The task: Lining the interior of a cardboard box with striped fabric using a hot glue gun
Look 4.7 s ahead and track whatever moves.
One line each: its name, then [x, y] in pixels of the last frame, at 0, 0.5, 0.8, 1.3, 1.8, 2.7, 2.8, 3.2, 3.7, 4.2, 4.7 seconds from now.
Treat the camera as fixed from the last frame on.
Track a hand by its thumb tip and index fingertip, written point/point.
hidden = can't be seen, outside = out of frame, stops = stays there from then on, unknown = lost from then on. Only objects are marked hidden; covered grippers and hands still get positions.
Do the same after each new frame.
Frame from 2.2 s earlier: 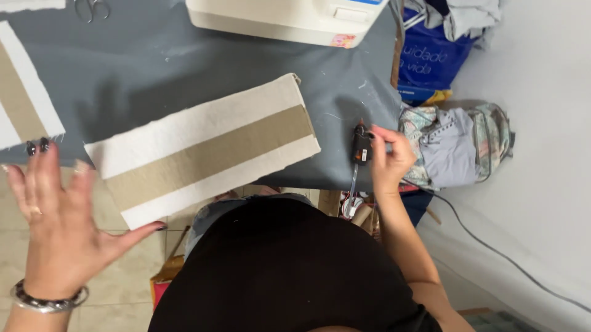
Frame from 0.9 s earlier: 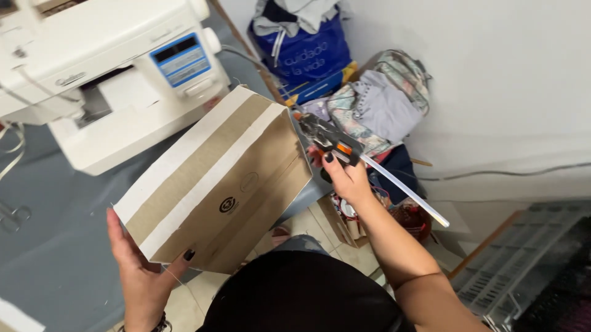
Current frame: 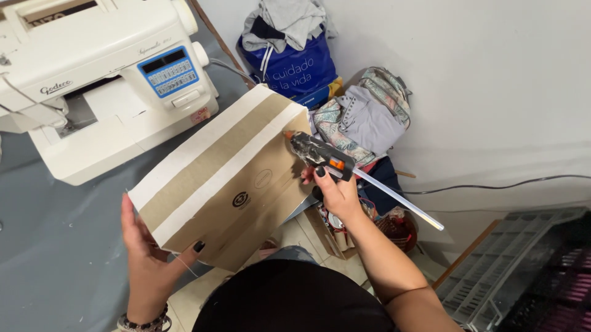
cardboard box covered in striped fabric: [223, 180] [233, 177] [237, 176] [243, 169] [244, 164] [143, 226] [145, 226] [147, 229] [141, 230] [142, 221] [132, 221]
black and orange hot glue gun: [320, 155] [308, 167] [294, 179] [267, 202] [248, 223] [270, 168] stops
left hand: [196, 246]/[126, 197] [202, 244]/[131, 194] [202, 239]/[132, 188] [204, 233]/[134, 182] [204, 233]/[133, 182] [96, 292]/[19, 248] [96, 292]/[20, 247] [103, 294]/[25, 251] [93, 293]/[12, 254] [169, 209]/[132, 176] [155, 209]/[143, 183]
right hand: [319, 168]/[308, 167] [306, 184]/[296, 186] [291, 194]/[282, 202] [262, 221]/[260, 225] [247, 240]/[248, 238] [250, 165]/[238, 149] [204, 179]/[185, 146] [190, 255]/[147, 192] [178, 229]/[150, 195] [184, 194]/[156, 170] [189, 193]/[167, 157]

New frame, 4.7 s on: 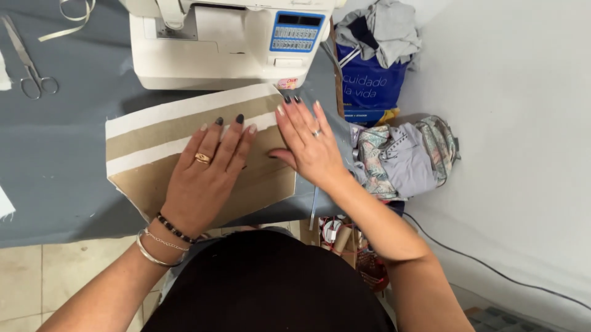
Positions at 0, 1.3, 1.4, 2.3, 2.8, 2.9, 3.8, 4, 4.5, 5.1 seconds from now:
cardboard box covered in striped fabric: [203, 152] [192, 161] [189, 164] [187, 162] [220, 159] [220, 157] [247, 202] [234, 204] [207, 142] [204, 161]
left hand: [243, 156]/[252, 127] [191, 207]/[194, 187] [188, 219]/[189, 200] [170, 237]/[177, 210] [288, 142]/[311, 122] [286, 141]/[311, 128] [135, 231]/[114, 184] [131, 232]/[143, 213] [184, 233]/[165, 236] [249, 215]/[253, 211]
right hand: [265, 153]/[273, 112] [206, 192]/[185, 140] [204, 193]/[186, 144] [183, 194]/[176, 169] [253, 239]/[215, 202] [279, 202]/[276, 166] [311, 193]/[321, 156] [302, 192]/[316, 156] [289, 202]/[304, 166] [278, 227]/[277, 196]

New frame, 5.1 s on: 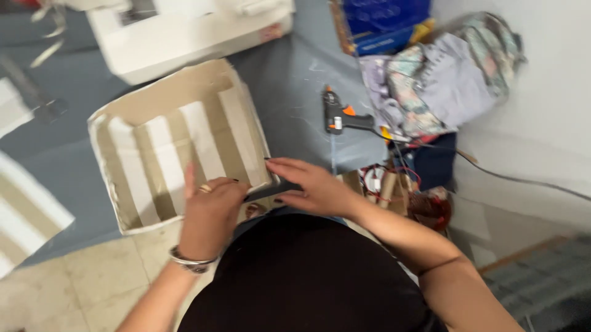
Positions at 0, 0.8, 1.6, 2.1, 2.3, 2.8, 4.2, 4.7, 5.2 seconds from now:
cardboard box covered in striped fabric: [180, 148] [173, 211] [153, 208] [153, 217] [151, 213] [157, 209] [224, 179] [236, 167] [240, 163]
left hand: [245, 191]/[249, 186] [141, 236]/[139, 220] [64, 228]/[84, 225] [64, 178]/[84, 152] [128, 184]/[143, 164] [192, 165]/[205, 150] [123, 198]/[146, 170] [193, 164]/[186, 157] [184, 149]/[187, 145]
right hand: [278, 197]/[269, 166] [126, 234]/[143, 215] [218, 169]/[205, 150] [173, 211]/[145, 175] [175, 210]/[149, 175] [245, 161]/[224, 146] [217, 177]/[199, 174] [198, 159]/[194, 156] [251, 123]/[255, 125]

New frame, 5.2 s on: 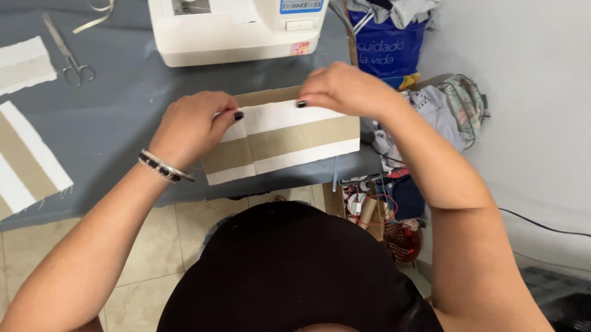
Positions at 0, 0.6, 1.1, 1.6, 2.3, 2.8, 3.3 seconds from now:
cardboard box covered in striped fabric: [280, 135] [239, 91] [232, 116] [236, 118] [227, 111] [229, 118] [227, 118]
left hand: [234, 113]/[234, 113] [203, 150]/[207, 156] [206, 173]/[204, 171] [186, 155]/[184, 154] [231, 188]/[237, 176] [246, 180]/[245, 178] [252, 174]/[257, 171]
right hand: [300, 99]/[299, 104] [309, 148]/[315, 140] [295, 167]/[294, 151] [290, 166]/[292, 163] [268, 174]/[263, 169] [255, 171]/[257, 169] [268, 165]/[262, 165]

